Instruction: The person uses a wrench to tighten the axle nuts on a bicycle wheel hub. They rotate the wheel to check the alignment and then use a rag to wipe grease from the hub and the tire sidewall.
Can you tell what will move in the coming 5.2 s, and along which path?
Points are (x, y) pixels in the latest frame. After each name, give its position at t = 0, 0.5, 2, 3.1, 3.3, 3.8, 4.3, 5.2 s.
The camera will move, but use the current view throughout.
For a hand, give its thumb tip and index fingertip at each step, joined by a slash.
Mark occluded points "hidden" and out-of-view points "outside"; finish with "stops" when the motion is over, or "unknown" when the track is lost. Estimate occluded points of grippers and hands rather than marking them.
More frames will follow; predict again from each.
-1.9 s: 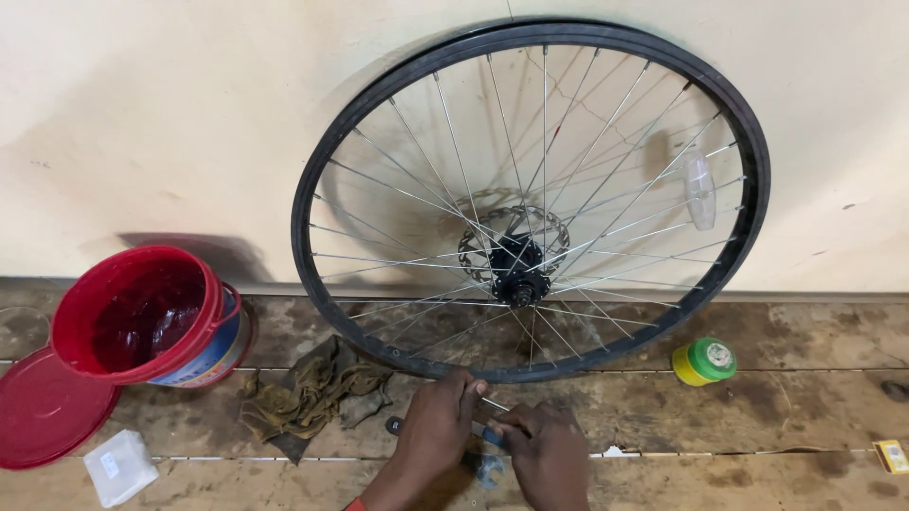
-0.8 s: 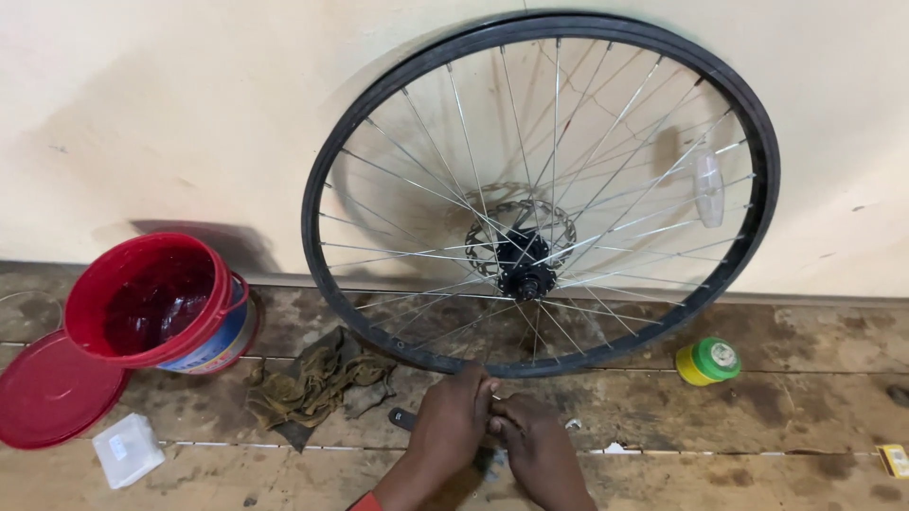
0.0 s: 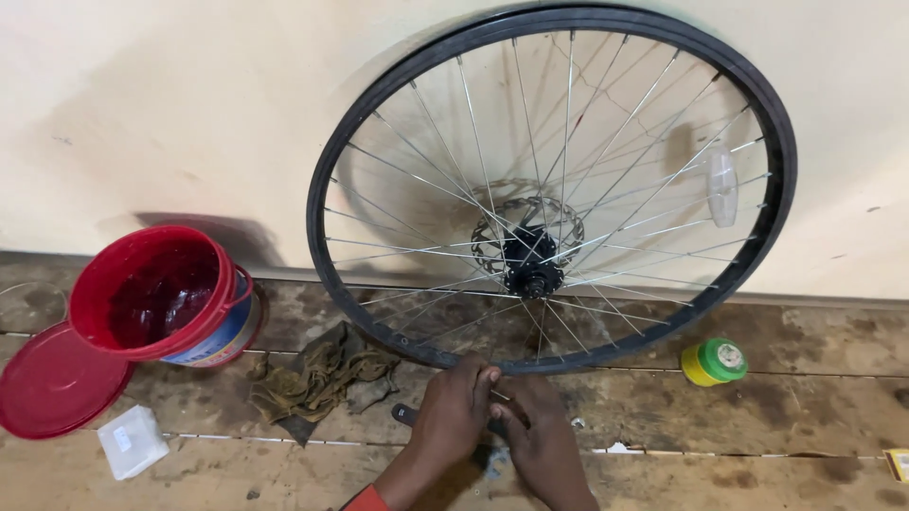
bicycle wheel with black rim and disc rotor: (548, 203) (548, 203) (548, 203) (534, 211) (535, 206) (536, 224) stops
quick-release skewer with black lever: (504, 397) (509, 404) (522, 407) (593, 384) (594, 386) (597, 386) (526, 383) (208, 351)
left hand: (492, 373)/(488, 383) (498, 376)/(494, 386) (497, 351)/(512, 368) (498, 212)/(507, 230) (501, 208)/(510, 225) (485, 226)/(487, 216) (434, 358)/(443, 363) (217, 363)/(238, 359)
right hand: (498, 414)/(495, 385) (504, 416)/(520, 426) (529, 421)/(518, 402) (605, 405)/(580, 397) (604, 405)/(581, 397) (604, 408)/(584, 397) (544, 407)/(534, 384) (214, 365)/(216, 352)

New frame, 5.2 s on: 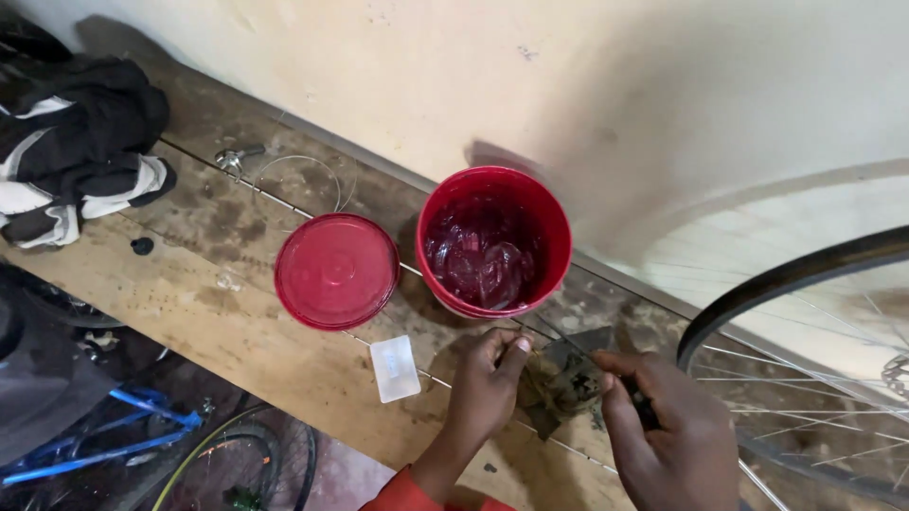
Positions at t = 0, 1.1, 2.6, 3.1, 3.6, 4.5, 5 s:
bicycle wheel with black rim and disc rotor: (845, 369) (845, 369) (845, 369) (845, 369) outside outside outside
quick-release skewer with black lever: (596, 365) (590, 358) outside outside outside outside outside
left hand: (525, 345)/(533, 345) (511, 353)/(518, 354) outside/(904, 478) outside outside outside outside
right hand: (610, 388)/(602, 368) (607, 377)/(593, 367) outside outside outside outside outside

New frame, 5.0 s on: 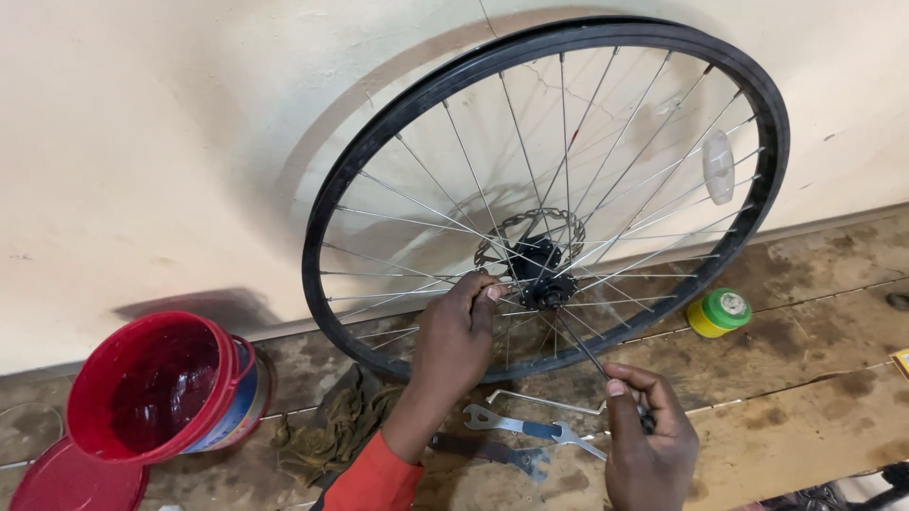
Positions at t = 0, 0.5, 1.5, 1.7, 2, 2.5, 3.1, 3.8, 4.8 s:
quick-release skewer with black lever: (599, 368) (599, 367) (575, 353) (569, 345) (563, 337) stops
left hand: (490, 295)/(501, 290) (490, 295)/(501, 289) (492, 297)/(503, 287) (488, 302)/(501, 294) (489, 304)/(502, 298) (485, 297)/(499, 290) (483, 299)/(499, 291) (476, 299)/(474, 264) (498, 431)/(511, 422)
right hand: (614, 391)/(607, 374) (615, 390)/(610, 374) (563, 343)/(590, 339) (550, 340)/(593, 327) (560, 361)/(577, 351) (561, 342)/(570, 348) (564, 338)/(572, 352) (567, 378)/(569, 368) (554, 443)/(550, 412)

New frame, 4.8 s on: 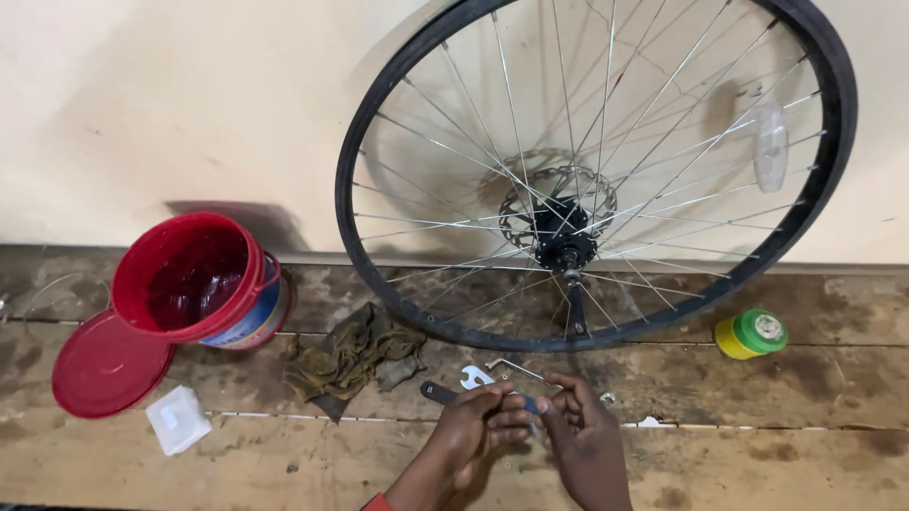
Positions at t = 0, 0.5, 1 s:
left hand: (492, 390)/(507, 386) (524, 369)/(536, 363) (544, 377)/(547, 362)
right hand: (542, 410)/(545, 382) (546, 393)/(555, 378) (566, 395)/(571, 380)

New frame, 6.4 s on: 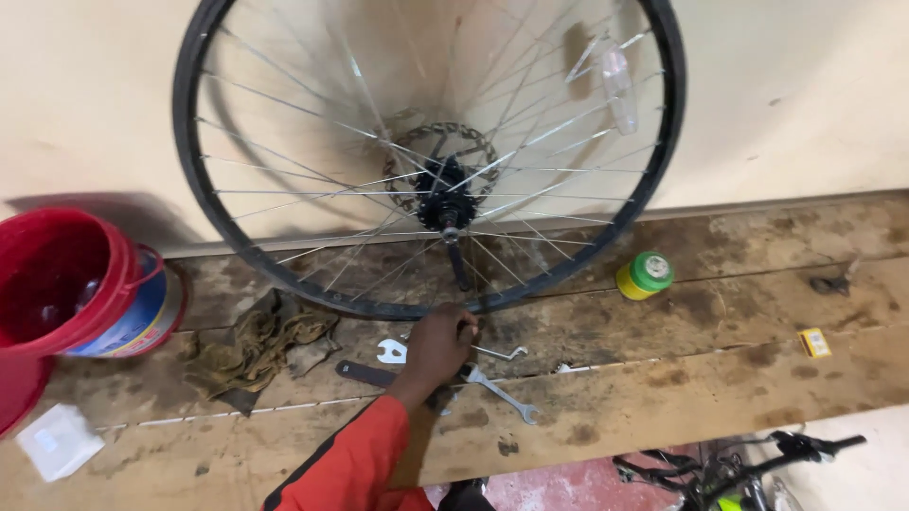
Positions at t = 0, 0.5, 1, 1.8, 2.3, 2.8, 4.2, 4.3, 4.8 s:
bicycle wheel with black rim and disc rotor: (433, 135) (433, 135) (433, 135) (433, 135) (433, 135) (477, 154) (577, 279) (584, 291) (529, 299)
quick-release skewer with black lever: (456, 258) (456, 258) (456, 258) (456, 258) (456, 258) (456, 258) (522, 349) (522, 356) hidden
left hand: (474, 325)/(474, 321) (478, 327)/(481, 322) (445, 346)/(446, 340) (488, 355)/(481, 354) (492, 340)/(494, 336) (479, 330)/(474, 313) (552, 347)/(504, 321) (559, 356)/(500, 325) (470, 379)/(432, 338)

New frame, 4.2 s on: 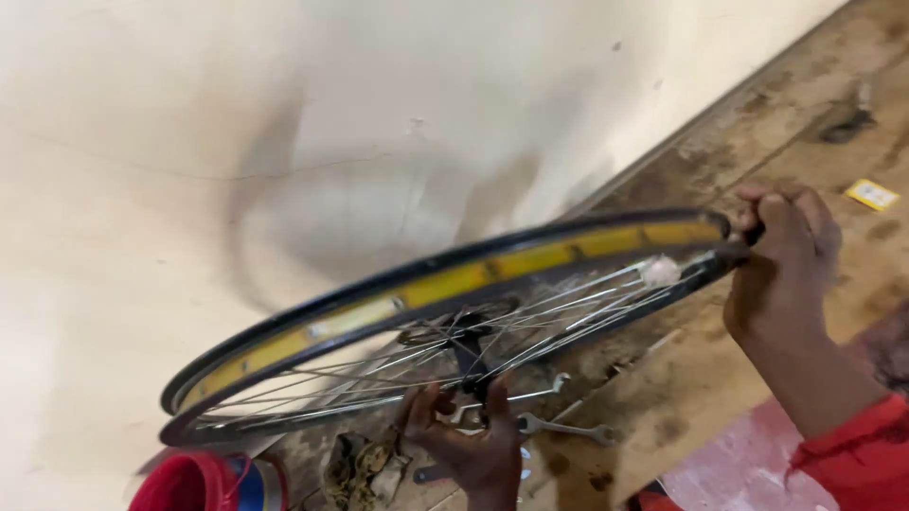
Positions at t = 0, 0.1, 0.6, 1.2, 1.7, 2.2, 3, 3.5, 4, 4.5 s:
bicycle wheel with black rim and disc rotor: (454, 326) (468, 333) (434, 372) (460, 471) (421, 471) (447, 449) (485, 463) (486, 464) (478, 462) (469, 452)
quick-release skewer with black lever: (479, 397) (483, 403) hidden hidden (443, 446) (586, 442) (621, 467) (620, 464) (615, 459) (615, 450)
left hand: (504, 380)/(434, 389) (512, 387)/(437, 393) (431, 457)/(401, 428) outside outside/(421, 501) (522, 465)/(481, 390) (561, 482)/(523, 400) (560, 482)/(521, 398) (553, 476)/(519, 395) (548, 475)/(511, 392)
right hand: (770, 208)/(755, 194) (774, 215)/(748, 204) (694, 344)/(674, 351) (642, 500)/(630, 506) (645, 481)/(624, 474) (639, 453)/(625, 432) (652, 460)/(632, 444) (651, 462)/(629, 442) (642, 459)/(623, 448) (648, 446)/(627, 433)

